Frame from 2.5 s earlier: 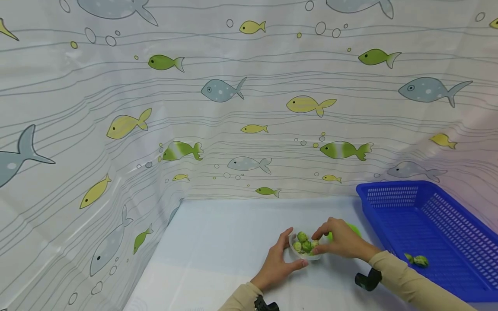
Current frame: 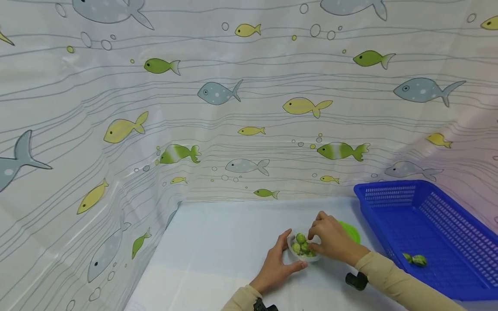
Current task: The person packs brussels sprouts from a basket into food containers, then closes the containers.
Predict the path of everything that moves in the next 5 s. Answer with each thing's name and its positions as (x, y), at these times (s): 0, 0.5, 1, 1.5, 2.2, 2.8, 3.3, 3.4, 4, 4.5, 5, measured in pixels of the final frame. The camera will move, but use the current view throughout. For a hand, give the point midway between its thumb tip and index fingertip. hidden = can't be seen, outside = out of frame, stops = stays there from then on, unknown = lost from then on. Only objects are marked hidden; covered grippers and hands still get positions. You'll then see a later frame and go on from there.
small whitish brussels sprout: hidden hidden hidden hidden (406, 256) (407, 258) hidden hidden hidden (393, 233) (394, 218)
right hand: (305, 245) (337, 218) (376, 222) (394, 240) (400, 257) (395, 256) (391, 256) (390, 256) (391, 248) (389, 237) (389, 219)

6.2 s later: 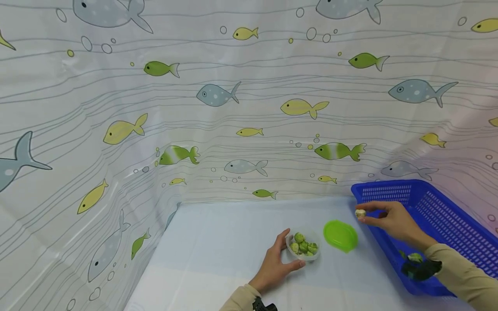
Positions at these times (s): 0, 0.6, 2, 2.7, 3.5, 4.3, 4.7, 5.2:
small whitish brussels sprout: (360, 213) (332, 231) (304, 246) (300, 246) (301, 246) stops
right hand: (355, 215) (325, 234) (297, 247) (293, 251) (292, 247) (293, 248) (294, 246) (319, 225)

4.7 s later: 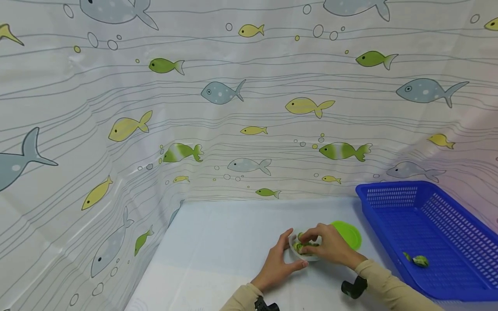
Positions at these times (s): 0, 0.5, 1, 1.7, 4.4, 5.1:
right hand: (297, 246) (323, 225) (375, 220) (401, 256) (395, 251) (398, 251)

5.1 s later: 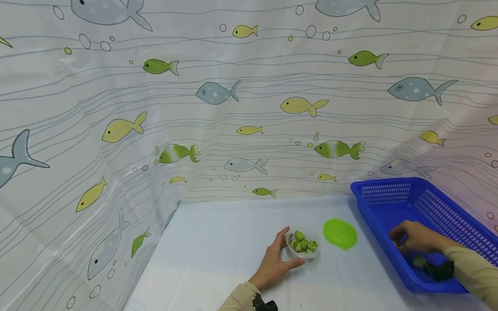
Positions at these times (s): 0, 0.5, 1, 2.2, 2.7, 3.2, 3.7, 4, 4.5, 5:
light green brussels sprout: hidden (393, 239) (390, 224) (362, 207) (342, 213) (319, 228) (308, 237) (305, 243) (304, 245) (303, 247)
right hand: (392, 246) (387, 243) (385, 229) (360, 210) (339, 217) (314, 231) (303, 241) (300, 246) (299, 247) (300, 251)

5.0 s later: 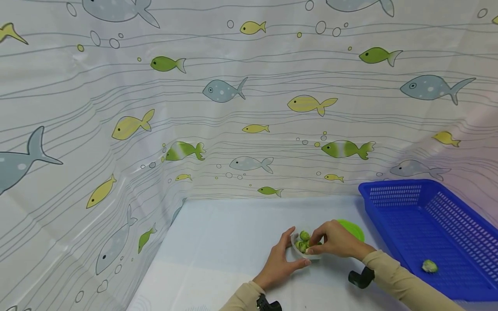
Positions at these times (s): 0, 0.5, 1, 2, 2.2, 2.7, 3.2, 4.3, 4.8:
right hand: (305, 252) (304, 253) (302, 254) (340, 227) (354, 225) (388, 228) (414, 256) unknown

